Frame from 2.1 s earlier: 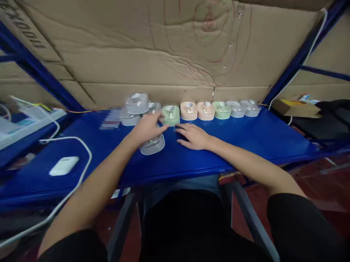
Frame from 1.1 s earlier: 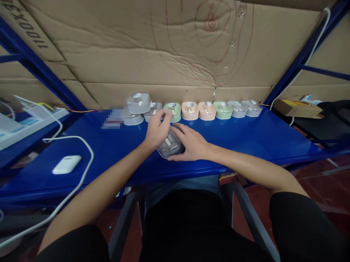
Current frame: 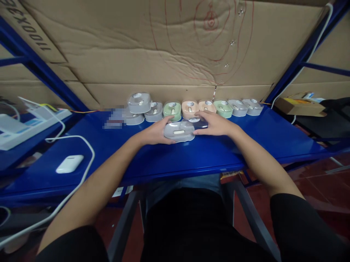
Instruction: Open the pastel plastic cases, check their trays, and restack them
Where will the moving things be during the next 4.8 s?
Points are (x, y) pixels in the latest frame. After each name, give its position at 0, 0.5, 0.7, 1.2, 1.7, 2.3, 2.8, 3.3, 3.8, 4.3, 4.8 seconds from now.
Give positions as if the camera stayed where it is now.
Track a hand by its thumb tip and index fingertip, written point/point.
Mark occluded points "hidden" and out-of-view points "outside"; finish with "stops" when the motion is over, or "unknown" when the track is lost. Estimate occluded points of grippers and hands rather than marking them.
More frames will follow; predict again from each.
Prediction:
gray plastic case: (179, 132) (178, 133) (184, 135) (183, 131) (190, 143) (191, 143) (188, 144) (185, 143) (185, 143) (184, 143) (189, 129)
clear lid with sticker: (195, 124) (204, 127) (207, 127) (217, 125) (217, 125) (203, 119) (187, 138) (185, 138) (185, 138) (184, 138) (191, 124)
cream plastic tray: hidden hidden hidden (176, 140) (173, 128) (174, 128) (174, 128) (173, 128) (173, 128) (173, 127) (180, 133)
left hand: (176, 144)/(175, 118) (172, 146)/(176, 120) (177, 148)/(182, 121) (176, 145)/(180, 119) (169, 139)/(169, 117) (170, 139)/(168, 117) (170, 138)/(171, 118) stops
right hand: (191, 134)/(191, 117) (200, 141)/(198, 120) (188, 147)/(182, 119) (181, 142)/(180, 121) (186, 142)/(184, 128) (200, 131)/(197, 112) (187, 152)/(180, 130) (184, 153)/(179, 130) (184, 153)/(180, 131) (185, 154)/(179, 130) (190, 145)/(183, 116)

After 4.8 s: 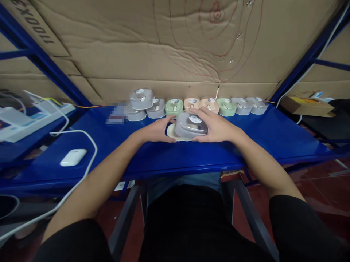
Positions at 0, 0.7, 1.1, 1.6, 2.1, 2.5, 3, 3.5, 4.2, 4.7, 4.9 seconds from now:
gray plastic case: (191, 127) (191, 133) (210, 97) (239, 94) (238, 96) (238, 96) (238, 95) (239, 97) stops
gray plastic case: (141, 99) (141, 99) (141, 99) (141, 99) (141, 99) (142, 98) (145, 98) (190, 125) (196, 135) (188, 133) (190, 131)
clear lid with sticker: (193, 122) (191, 129) (213, 93) (240, 91) stops
clear lid with sticker: (141, 95) (141, 95) (141, 95) (141, 95) (141, 95) (142, 93) (144, 93) (190, 119) (198, 124) (215, 121) (217, 122)
cream plastic tray: (181, 130) (191, 140) (206, 104) hidden hidden hidden hidden hidden hidden hidden hidden
right hand: (192, 143)/(184, 113) (197, 145)/(184, 119) (207, 114)/(213, 85) (233, 101)/(248, 91) (235, 94)/(250, 87) (235, 90)/(244, 86) (236, 89)/(243, 82) (204, 105)/(204, 103) (200, 135)/(192, 115) (210, 129)/(211, 116) (201, 121)/(202, 117)

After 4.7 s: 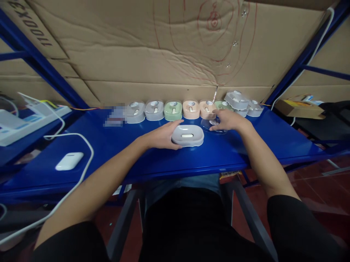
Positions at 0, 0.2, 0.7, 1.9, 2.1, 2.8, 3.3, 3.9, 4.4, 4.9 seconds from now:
gray plastic case: (188, 135) (189, 133) (186, 127) (184, 127) (186, 130) (185, 132) (185, 130) (194, 114) (189, 140) (191, 140)
cream plastic tray: (188, 136) (189, 133) (186, 127) (185, 127) (187, 132) (187, 133) (187, 133) (185, 132) (174, 127) (174, 126)
left hand: (181, 148)/(186, 123) (183, 145)/(186, 119) (181, 139)/(181, 115) (181, 136)/(180, 117) (182, 140)/(183, 118) (184, 146)/(183, 117) (184, 144)/(182, 113) (182, 143)/(182, 115) (173, 137)/(174, 122) (171, 137)/(171, 119)
right hand: (208, 131)/(209, 118) (200, 124)/(201, 119) (194, 113)/(192, 123) (197, 121)/(195, 123) (185, 140)/(184, 122) (182, 141)/(182, 122) (183, 144)/(182, 122) (191, 124)/(193, 108) (191, 156)/(181, 129) (211, 134)/(210, 121)

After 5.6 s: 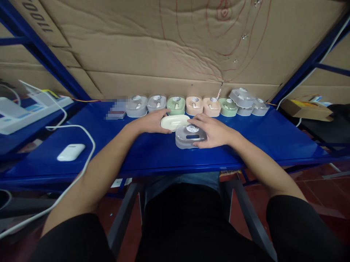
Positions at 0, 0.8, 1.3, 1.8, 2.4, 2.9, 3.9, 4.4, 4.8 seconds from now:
gray plastic case: (191, 138) (188, 138) (194, 125) (191, 130) (191, 131) (200, 113) (222, 98) stops
gray plastic case: (137, 106) (137, 106) (137, 106) (137, 106) (137, 106) (137, 106) (138, 108) (139, 112) (148, 128)
clear lid with sticker: (192, 132) (190, 133) (196, 120) (192, 126) (192, 127) (201, 109) (223, 95) stops
clear lid with sticker: (136, 102) (136, 102) (136, 102) (136, 102) (136, 102) (136, 102) (139, 103) (139, 108) (149, 123)
cream plastic tray: (175, 122) (175, 122) (192, 137) (192, 135) (192, 136) hidden hidden hidden hidden
left hand: (172, 133)/(173, 112) (171, 133)/(173, 113) (188, 144)/(190, 114) (188, 145)/(189, 115) (188, 141)/(189, 115) (165, 107)/(160, 96) (156, 113)/(139, 100) (158, 117)/(138, 103) (151, 136)/(147, 118)
right hand: (193, 146)/(184, 124) (191, 151)/(181, 125) (195, 136)/(190, 109) (192, 144)/(185, 118) (197, 147)/(186, 118) (203, 128)/(201, 101) (216, 105)/(231, 96) (213, 110)/(216, 109) (206, 110)/(208, 113)

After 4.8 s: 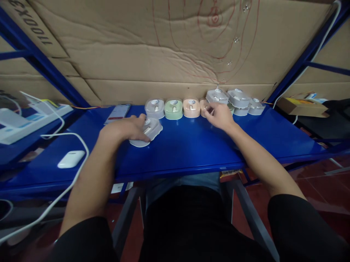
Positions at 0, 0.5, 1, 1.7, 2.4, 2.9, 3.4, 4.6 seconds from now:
gray plastic case: (147, 132) (190, 133) (178, 127) (187, 134) (190, 130) (191, 141) (192, 140) (188, 141)
clear lid with sticker: (147, 127) (190, 130) (202, 119) (221, 126) hidden hidden (213, 126) (188, 136)
cream plastic tray: hidden hidden (177, 127) (188, 135) (169, 127) (172, 126) stops
left hand: (150, 140)/(145, 122) (187, 147)/(187, 118) (177, 139)/(176, 118) (183, 148)/(185, 120) (170, 138)/(172, 120) (171, 136)/(171, 117) (171, 136)/(171, 118) (172, 136)/(173, 121)
right hand: (203, 111)/(205, 114) (190, 147)/(180, 118) (199, 133)/(194, 111) (188, 149)/(182, 125) (192, 145)/(184, 119) (192, 140)/(187, 122) (213, 136)/(208, 123) (185, 150)/(181, 130)

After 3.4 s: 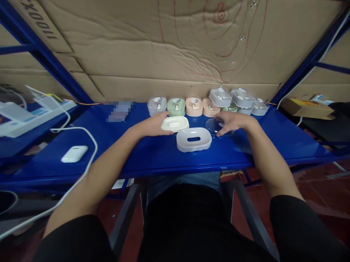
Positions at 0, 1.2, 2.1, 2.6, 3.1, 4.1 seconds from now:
gray plastic case: (194, 139) (189, 140) (191, 138) (193, 125) (189, 130) (194, 126)
clear lid with sticker: (215, 125) (190, 134) (192, 134) (196, 120) (191, 126) (194, 123)
cream plastic tray: (175, 124) (174, 124) (174, 124) (178, 130) (190, 133) (192, 128)
left hand: (173, 134)/(173, 116) (173, 134)/(175, 119) (174, 134)/(176, 118) (184, 142)/(184, 115) (191, 143)/(188, 117) (181, 128)/(178, 123)
right hand: (215, 135)/(210, 122) (186, 149)/(183, 128) (192, 151)/(183, 124) (193, 140)/(188, 110) (189, 145)/(184, 113) (194, 133)/(199, 120)

